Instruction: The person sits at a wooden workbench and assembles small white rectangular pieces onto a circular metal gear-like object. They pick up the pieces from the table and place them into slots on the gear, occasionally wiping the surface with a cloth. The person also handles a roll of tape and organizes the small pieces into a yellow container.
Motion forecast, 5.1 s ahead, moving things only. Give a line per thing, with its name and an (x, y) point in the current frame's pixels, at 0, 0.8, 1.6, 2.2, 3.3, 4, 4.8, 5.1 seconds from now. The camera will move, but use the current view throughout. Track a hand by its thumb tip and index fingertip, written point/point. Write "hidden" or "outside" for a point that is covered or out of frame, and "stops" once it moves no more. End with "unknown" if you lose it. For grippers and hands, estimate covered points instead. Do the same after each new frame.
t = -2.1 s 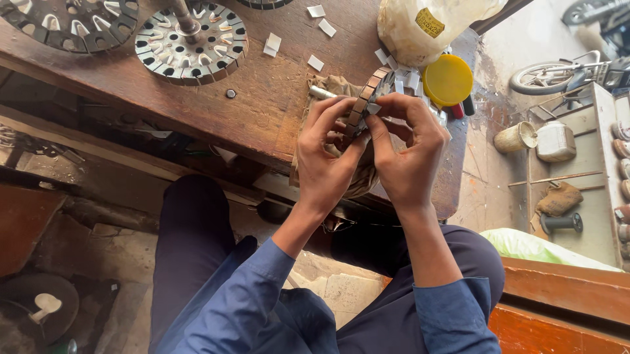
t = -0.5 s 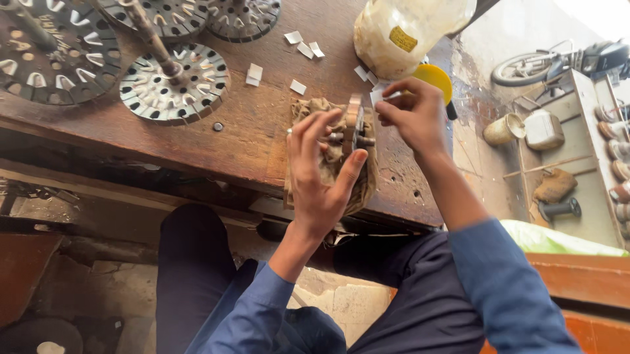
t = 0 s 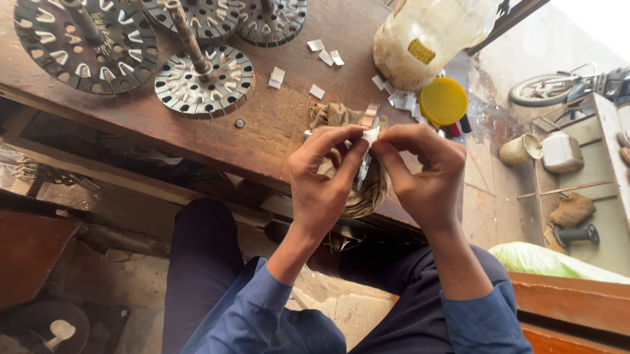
slotted metal stator with shaft: (368, 146) (368, 141) (364, 141) (366, 143) (361, 143) (383, 146) (403, 163) (419, 150)
small white rectangular piece: (371, 136) (383, 144) (369, 149) (367, 158) (367, 154) hidden hidden hidden
left hand: (365, 145)/(365, 127) (385, 191)/(362, 104) (377, 198)/(357, 109) (378, 198)/(359, 109) (370, 190)/(357, 99) (375, 193)/(380, 111) (394, 217)/(401, 134) (400, 200)/(380, 116)
right hand: (376, 142)/(382, 135) (386, 154)/(388, 145) (371, 156)/(376, 148) (374, 161)/(372, 156) (374, 162)/(374, 154) (377, 182)/(409, 163) (378, 210)/(423, 92) (405, 192)/(426, 86)

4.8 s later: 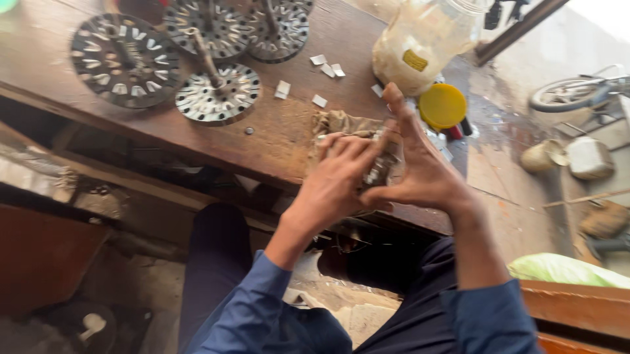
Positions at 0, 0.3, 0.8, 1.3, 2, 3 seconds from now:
slotted metal stator with shaft: (382, 157) (399, 146) (423, 145) (515, 124) (490, 85) (509, 83)
brown cloth: (346, 143) (346, 143) (340, 156) (343, 153) (333, 145) (333, 147)
left hand: (382, 209)/(380, 132) (385, 192)/(355, 115) (349, 172)/(353, 140) (355, 152)/(353, 142) (322, 154)/(326, 141) (354, 110)/(343, 101)
right hand: (362, 200)/(389, 92) (388, 184)/(400, 89) (424, 162)/(435, 92) (578, 152)/(557, 77) (549, 103)/(534, 76) (578, 95)/(559, 66)

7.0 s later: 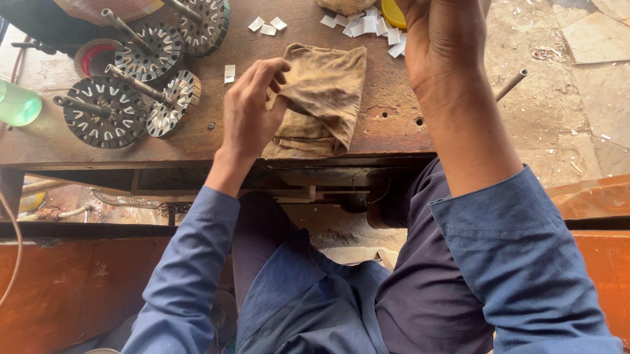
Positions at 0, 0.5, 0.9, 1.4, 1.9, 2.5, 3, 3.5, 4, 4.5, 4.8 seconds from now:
slotted metal stator with shaft: hidden hidden hidden outside outside outside outside (312, 48) (239, 216) (168, 255) (21, 239)
brown cloth: (315, 100) (312, 100) (314, 99) (316, 96) (317, 96) (324, 100) (315, 114) stops
left hand: (287, 93)/(288, 69) (270, 114)/(280, 93) (285, 116)/(299, 102) (284, 106)/(287, 105) (336, 118)/(303, 44) (349, 125)/(337, 62) (239, 88)/(276, 37) (199, 114)/(168, 70) (165, 213)/(170, 200) (98, 249)/(113, 246) outside

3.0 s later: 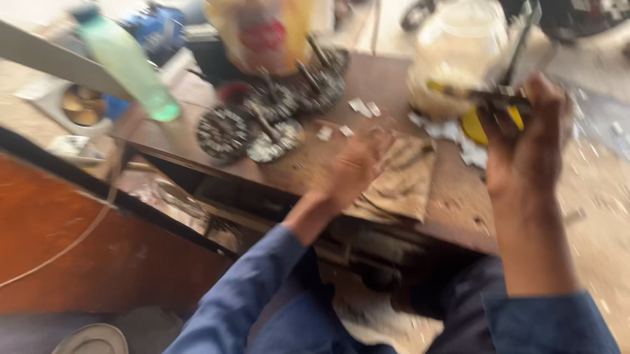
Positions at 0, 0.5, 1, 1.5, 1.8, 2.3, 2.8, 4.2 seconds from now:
slotted metal stator with shaft: (497, 97) (418, 132) (309, 243) (248, 251) (173, 197) (190, 114) (201, 113) (194, 107)
tape roll with red core: (236, 94) (236, 94) (236, 94) (236, 94) (236, 94) (236, 94) (236, 94) (112, 125)
left hand: (352, 146)/(387, 119) (325, 155)/(313, 121) (260, 217)/(264, 210) (215, 225)/(221, 227) (153, 163)/(158, 165) (177, 85)/(176, 94) (181, 85)/(175, 93) (128, 132)/(111, 122)
right hand: (536, 81)/(540, 89) (432, 118)/(437, 113) (291, 249)/(297, 216) (249, 296)/(249, 210) (261, 304)/(256, 222) (257, 290)/(247, 226) (252, 274)/(243, 221) (273, 271)/(266, 244)

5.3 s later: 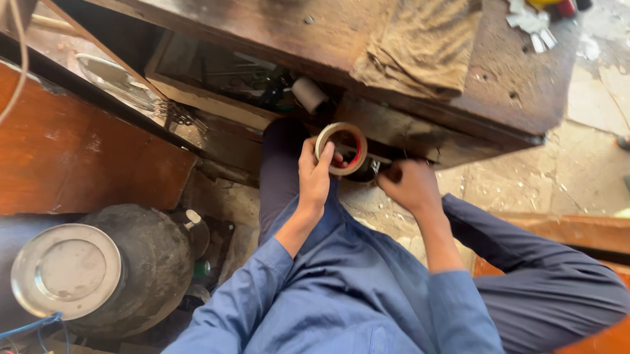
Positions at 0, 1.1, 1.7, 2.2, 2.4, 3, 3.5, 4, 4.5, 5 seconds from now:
tape roll with red core: (341, 148) (406, 155) hidden hidden hidden hidden hidden hidden hidden hidden
wooden drawer: (404, 138) (407, 159) (417, 138) (402, 138) stops
left hand: (331, 145)/(333, 144) (381, 178)/(336, 112) (393, 110)/(343, 51) outside outside outside outside outside outside outside
right hand: (377, 179)/(390, 179) (385, 201)/(388, 201) (393, 134)/(397, 143) (402, 179)/(408, 171) (409, 182)/(415, 176) (409, 181)/(416, 174) (404, 181)/(409, 176) (400, 184)/(404, 177) stops

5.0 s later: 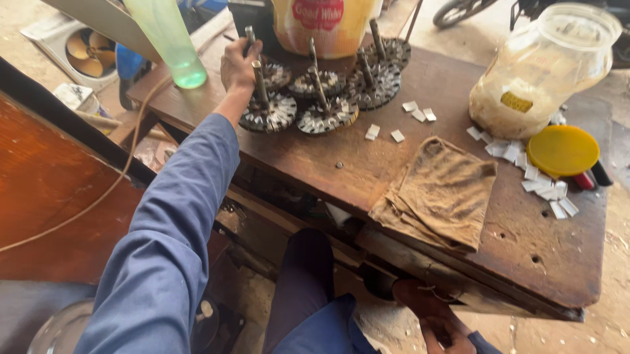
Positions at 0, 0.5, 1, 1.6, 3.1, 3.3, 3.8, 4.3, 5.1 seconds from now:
slotted metal stator with shaft: (266, 76) (289, 72) (289, 72) (289, 72) (289, 72) (289, 72) (289, 72) (289, 72) hidden
brown cloth: (438, 195) (438, 195) (438, 195) (440, 177) (408, 169) stops
bunch of small white pieces: (527, 172) (527, 172) (527, 172) (527, 172) (521, 151) (511, 153) (509, 154) (513, 148) (524, 135)
left hand: (260, 40)/(259, 50) (227, 53)/(223, 43) (349, 272)/(334, 239) (481, 206)/(453, 163) (492, 142)/(507, 129) (484, 148)/(503, 132) (500, 175)/(515, 138) (514, 156)/(518, 137) (544, 137)/(551, 124)
right hand: (430, 322)/(437, 318) (433, 322)/(439, 317) (436, 316)/(439, 308) (552, 257)/(573, 248) (558, 194)/(566, 153) (544, 177)/(560, 135) (526, 167)/(539, 132) (522, 160)/(535, 141) (537, 145)/(548, 134)

